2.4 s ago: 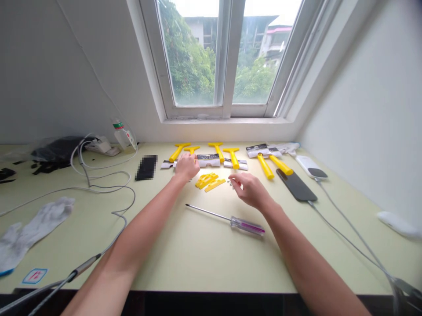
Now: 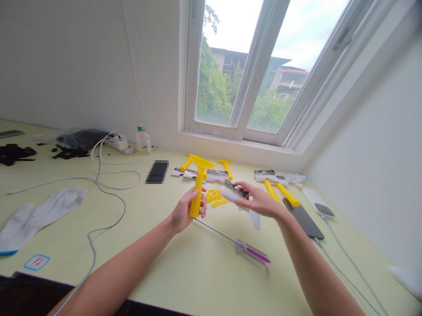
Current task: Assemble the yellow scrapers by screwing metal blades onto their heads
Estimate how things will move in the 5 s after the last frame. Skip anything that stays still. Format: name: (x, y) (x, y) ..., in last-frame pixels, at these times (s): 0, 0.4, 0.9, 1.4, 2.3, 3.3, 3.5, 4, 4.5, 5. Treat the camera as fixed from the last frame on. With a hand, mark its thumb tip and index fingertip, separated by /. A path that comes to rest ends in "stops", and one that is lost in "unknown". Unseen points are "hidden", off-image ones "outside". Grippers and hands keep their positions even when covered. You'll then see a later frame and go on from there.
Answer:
yellow scraper handle: (198, 186) (199, 185) (200, 188) (207, 192) (221, 212) (223, 223) (217, 234) (213, 233) (214, 235) (208, 229)
black and white packaging card: (234, 192) (254, 182) (250, 184) stops
metal scraper blade: hidden hidden (256, 214) (259, 214) (240, 188) (241, 195) (229, 204) (228, 204) (229, 205) (218, 198)
left hand: (200, 191)/(205, 191) (199, 189)/(201, 188) (203, 193)/(205, 194) (206, 197)/(208, 198) (216, 217)/(222, 220) (217, 222)/(228, 218) (220, 218)/(227, 223) (220, 219)/(225, 223) (221, 219)/(224, 225) (215, 208)/(218, 213)
right hand: (236, 200)/(233, 187) (255, 182)/(258, 177) (261, 227)/(255, 200) (260, 222)/(254, 199) (236, 185)/(236, 170) (237, 195)/(232, 172) (226, 203)/(219, 181) (224, 203)/(218, 183) (226, 204)/(217, 185) (230, 196)/(224, 192)

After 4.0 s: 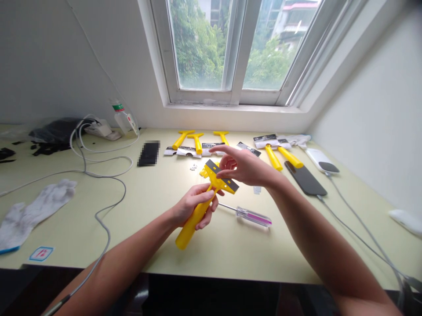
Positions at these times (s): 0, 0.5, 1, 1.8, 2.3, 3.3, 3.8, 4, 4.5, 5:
yellow scraper handle: (199, 212) (200, 213) (196, 206) (194, 200) (196, 203) (196, 207) (192, 216) (191, 217) (185, 207) (171, 186)
metal scraper blade: (222, 176) (224, 177) (213, 171) (207, 166) (210, 169) (211, 167) (207, 173) (208, 174) (198, 164) (166, 151)
yellow clamp plate: hidden hidden hidden (222, 163) (219, 159) (211, 173) (207, 179) (206, 178) (196, 169) (167, 155)
left hand: (214, 192)/(221, 196) (216, 192)/(220, 197) (209, 182)/(214, 186) (205, 178)/(209, 182) (208, 180)/(212, 185) (210, 183)/(213, 186) (210, 179)/(210, 189) (210, 180)/(207, 193) (201, 171)/(199, 182) (174, 153)/(172, 162)
right hand: (218, 175)/(209, 155) (221, 176)/(209, 157) (227, 167)/(220, 165) (226, 166)/(220, 165) (224, 160)/(223, 160) (214, 170)/(215, 164) (209, 178)/(208, 179) (211, 174)/(209, 177) (207, 165)/(206, 169) (193, 170)/(191, 169)

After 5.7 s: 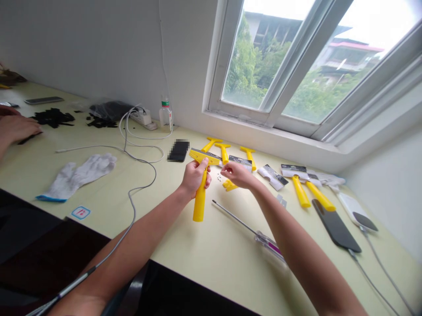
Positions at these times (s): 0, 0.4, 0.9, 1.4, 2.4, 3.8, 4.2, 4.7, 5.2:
yellow scraper handle: (201, 189) (214, 214) (216, 218) (215, 219) (230, 190) (215, 206) (216, 208) (217, 207) (214, 204)
metal scraper blade: (206, 154) (230, 172) (237, 178) (241, 182) (243, 180) (231, 167) (232, 169) (232, 168) (227, 166)
yellow clamp plate: (204, 159) (230, 180) (235, 185) (239, 189) (240, 183) (229, 173) (230, 175) (230, 174) (225, 171)
small silver screw: (222, 170) (234, 178) (231, 183) (233, 183) hidden hidden hidden hidden hidden
small silver nut: hidden hidden hidden hidden (262, 176) (240, 178) (237, 178) (239, 178) (234, 174)
left hand: (212, 157)/(208, 166) (238, 182)/(230, 194) (243, 190)/(234, 202) (245, 191)/(235, 204) (230, 193)/(239, 180) (233, 187)/(235, 181) (237, 189)/(235, 181) (237, 186)/(233, 180) (234, 182)/(227, 177)
right hand: (223, 172)/(223, 174) (236, 179)/(236, 181) (233, 182)/(232, 170) (238, 188)/(232, 172) (264, 180)/(259, 179) (241, 179)/(239, 180) (238, 181)/(239, 169) (241, 180)/(238, 168) (245, 182)/(242, 173)

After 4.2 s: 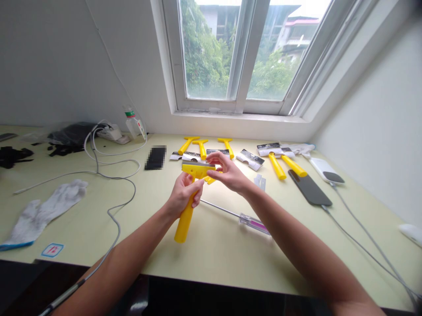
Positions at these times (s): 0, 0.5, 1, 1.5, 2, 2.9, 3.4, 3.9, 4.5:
metal scraper blade: (198, 163) (198, 163) (194, 162) (189, 163) (196, 167) (200, 170) (199, 170) (194, 166) hidden
yellow clamp plate: (198, 169) (198, 169) (193, 167) (189, 168) (196, 172) (200, 175) (198, 175) (193, 171) (194, 170)
screwdriver with clear and purple handle: (240, 217) (240, 217) (240, 217) (247, 215) (265, 175) (263, 175) (259, 181) (251, 175) (249, 179)
small silver nut: (207, 171) (207, 170) (203, 168) (197, 168) hidden hidden hidden hidden hidden
left hand: (206, 181)/(205, 175) (205, 179)/(202, 174) (202, 175)/(197, 172) (199, 174)/(192, 171) (205, 179)/(198, 176) (208, 183)/(202, 179) (206, 182)/(202, 178) (200, 179)/(198, 173) (200, 176)/(197, 173)
right hand: (208, 173)/(207, 162) (208, 172)/(205, 161) (214, 172)/(212, 165) (275, 229)/(269, 217) (308, 166)/(299, 162) (302, 168)/(296, 165) (285, 181)/(296, 170) (275, 175)/(275, 168) (275, 175)/(274, 166)

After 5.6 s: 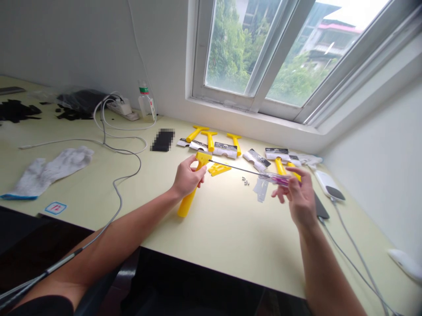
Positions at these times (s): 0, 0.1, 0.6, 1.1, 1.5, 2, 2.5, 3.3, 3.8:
yellow clamp plate: (204, 159) (203, 158) (203, 157) (202, 157) (203, 159) (202, 159) (191, 152) (194, 154) (194, 155)
screwdriver with clear and purple handle: (259, 175) (259, 173) (258, 173) (256, 174) (252, 181) (252, 177) (247, 176) (217, 193) (217, 193)
left hand: (209, 166)/(206, 163) (209, 166)/(206, 163) (209, 167)/(206, 163) (207, 167)/(204, 165) (208, 167)/(204, 163) (208, 168)/(204, 165) (198, 160)/(192, 155) (203, 162)/(198, 155) (202, 161)/(197, 156)
right hand: (284, 178)/(286, 168) (283, 178)/(286, 168) (281, 180)/(286, 169) (276, 181)/(281, 168) (275, 178)/(274, 174) (267, 180)/(273, 173) (266, 181)/(266, 173) (219, 172)/(214, 172) (208, 165)/(203, 164)

